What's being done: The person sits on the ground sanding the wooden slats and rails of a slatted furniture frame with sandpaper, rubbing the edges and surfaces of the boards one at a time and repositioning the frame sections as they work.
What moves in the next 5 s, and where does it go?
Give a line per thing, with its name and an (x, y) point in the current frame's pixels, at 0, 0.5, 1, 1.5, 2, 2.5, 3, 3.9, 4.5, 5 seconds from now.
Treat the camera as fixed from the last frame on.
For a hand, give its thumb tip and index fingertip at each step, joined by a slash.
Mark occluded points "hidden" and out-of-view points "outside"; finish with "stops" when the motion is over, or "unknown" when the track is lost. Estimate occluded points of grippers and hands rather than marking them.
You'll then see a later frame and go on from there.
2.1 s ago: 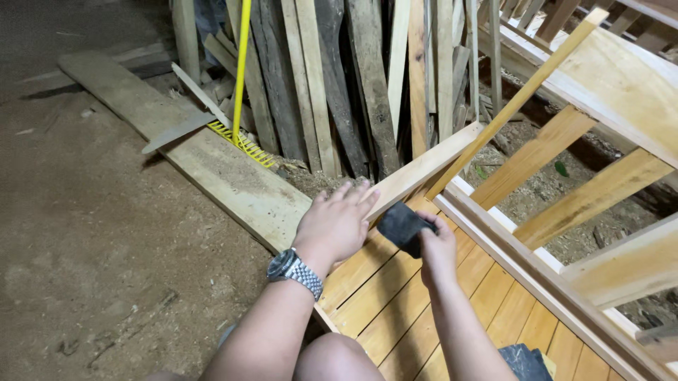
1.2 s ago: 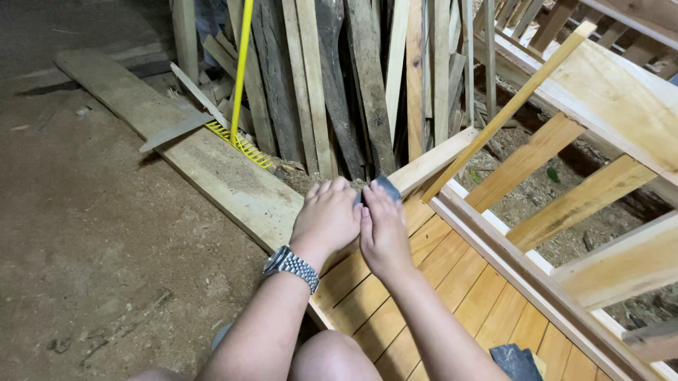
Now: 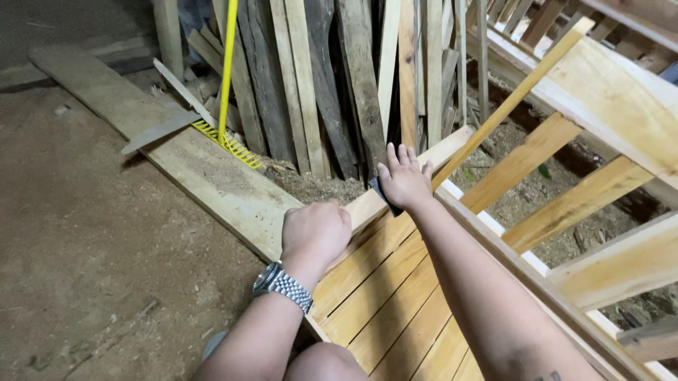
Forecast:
dark sandpaper sheet with yellow backing: (388, 195) (399, 193) (392, 196) (378, 225) (381, 219) (371, 224) (379, 224) (411, 208) (402, 206) (399, 198)
left hand: (344, 205)/(334, 209) (352, 242)/(334, 217) (351, 236)/(337, 216) (352, 237)/(339, 214) (363, 229)/(351, 192) (364, 235)/(363, 230) (359, 236)/(340, 221) (357, 237)/(335, 217) stops
right hand: (378, 165)/(391, 141) (388, 164)/(399, 143) (383, 169)/(388, 144) (360, 188)/(373, 162) (372, 209)/(359, 161) (353, 169)/(355, 157) (357, 165)/(362, 156) (389, 155)/(398, 136) (372, 157)/(388, 136) (380, 153)/(396, 133)

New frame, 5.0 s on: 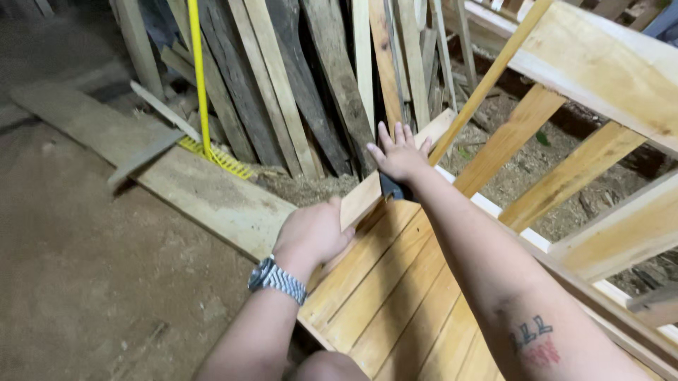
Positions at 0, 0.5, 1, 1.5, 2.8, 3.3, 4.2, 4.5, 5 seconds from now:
dark sandpaper sheet with yellow backing: (394, 187) (375, 217) (377, 230) (369, 222) (372, 198) (381, 187) (372, 195) (376, 198) (372, 187)
left hand: (352, 235)/(333, 215) (349, 229)/(335, 210) (352, 229)/(337, 203) (354, 229)/(336, 173) (337, 203)/(352, 153) (368, 194)/(352, 170) (372, 201)/(352, 172) (371, 205)/(357, 173) (354, 227)/(341, 208)
right hand: (369, 145)/(383, 122) (350, 170)/(355, 141) (347, 181)/(350, 152) (348, 172)/(351, 146) (398, 196)/(389, 201) (391, 193)/(393, 180) (385, 186)/(365, 186) (380, 192)/(371, 188) (374, 227)/(359, 193)

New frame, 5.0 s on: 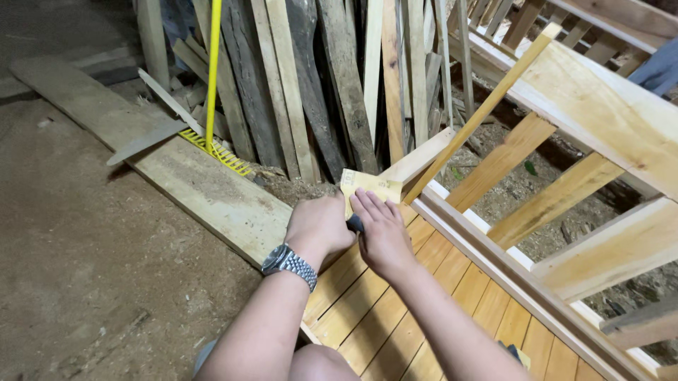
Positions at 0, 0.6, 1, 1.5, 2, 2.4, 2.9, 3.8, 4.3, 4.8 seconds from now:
dark sandpaper sheet with yellow backing: (369, 196) (381, 189) (381, 190) (388, 184) (409, 169) (418, 159) (419, 153) (431, 149) stops
left hand: (349, 231)/(337, 212) (356, 229)/(351, 194) (351, 229)/(352, 192) (349, 230)/(353, 186) (347, 232)/(353, 190) (343, 227)/(349, 189) (359, 218)/(359, 179) (360, 221)/(361, 183) (360, 219)/(362, 182) (370, 209)/(378, 173)
right hand: (366, 235)/(355, 200) (395, 217)/(371, 187) (377, 230)/(368, 192) (390, 213)/(379, 179) (408, 197)/(400, 165) (410, 183)/(404, 155) (409, 173)/(405, 149) (433, 168)/(419, 150) (431, 179)/(419, 154) (431, 178)/(420, 153)

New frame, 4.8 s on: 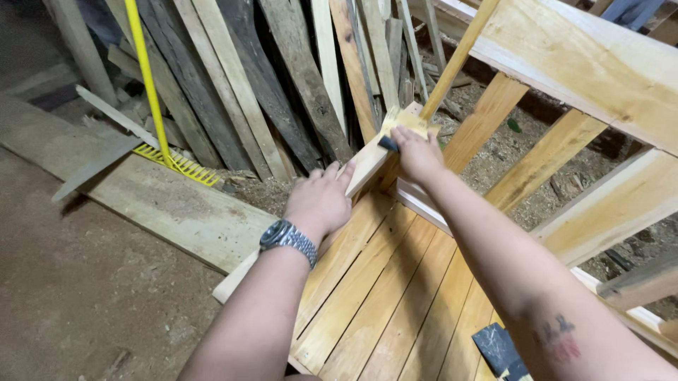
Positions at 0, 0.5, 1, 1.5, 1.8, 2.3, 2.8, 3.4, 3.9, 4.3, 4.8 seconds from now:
left hand: (347, 202)/(350, 161) (357, 189)/(364, 157) stops
right hand: (410, 155)/(395, 130) (411, 157)/(395, 128) (410, 158)/(394, 133) (411, 155)/(391, 131) (400, 147)/(384, 124) (401, 141)/(389, 120) (399, 139)/(389, 118) (405, 135)/(396, 115) (407, 139)/(400, 117) (408, 152)/(402, 123) (410, 150)/(407, 122)

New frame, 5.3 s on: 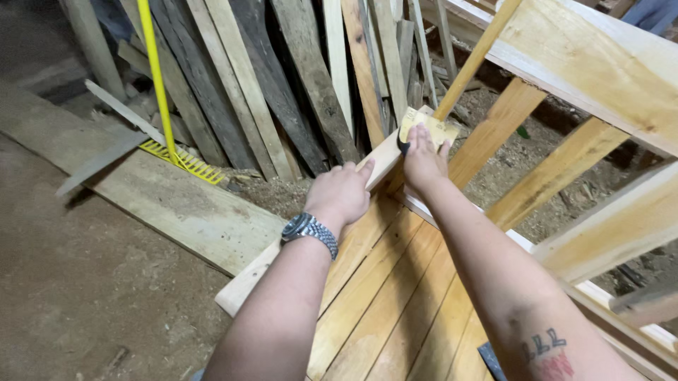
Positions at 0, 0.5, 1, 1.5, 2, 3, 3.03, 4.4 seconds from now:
dark sandpaper sheet with yellow backing: (426, 131) (423, 134) (425, 130) (419, 138) (410, 142) (409, 145) (407, 149) (403, 135)
left hand: (365, 195)/(370, 163) (364, 195)/(369, 164) (364, 193)/(372, 162) (367, 193)/(370, 160) (366, 192)/(369, 161) (369, 192)/(361, 154) (369, 192)/(363, 156) (358, 210)/(347, 162)
right hand: (417, 158)/(415, 126) (412, 158)/(411, 127) (415, 150)/(414, 123) (408, 173)/(408, 130) (398, 171)/(396, 138) (403, 167)/(394, 137) (403, 174)/(394, 141) (401, 158)/(387, 124)

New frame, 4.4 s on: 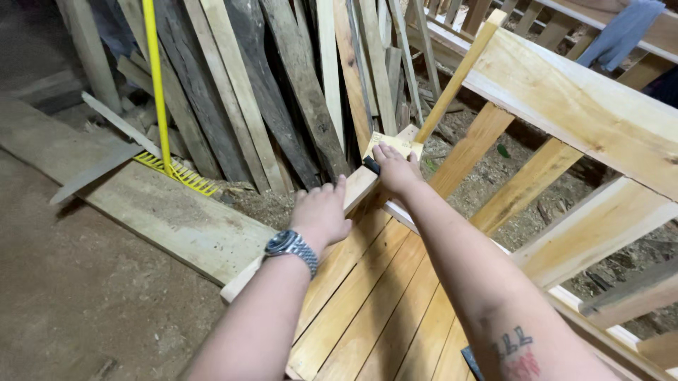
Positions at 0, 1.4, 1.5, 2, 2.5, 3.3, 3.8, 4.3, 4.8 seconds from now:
dark sandpaper sheet with yellow backing: (391, 152) (372, 175) (378, 162) (373, 162) (384, 159) (375, 172) (360, 177) (355, 218) (406, 249)
left hand: (348, 221)/(338, 176) (330, 214)/(327, 185) (329, 216)/(327, 188) (332, 215)/(328, 188) (336, 215)/(332, 187) (341, 215)/(331, 186) (305, 250)/(288, 205) (293, 250)/(293, 203) (359, 234)/(362, 229)
right hand: (389, 174)/(376, 142) (393, 202)/(362, 174) (382, 193)/(364, 158) (384, 185)/(359, 158) (383, 187)/(371, 157) (372, 202)/(362, 165) (352, 202)/(347, 167) (359, 239)/(350, 217) (411, 266)/(409, 243)

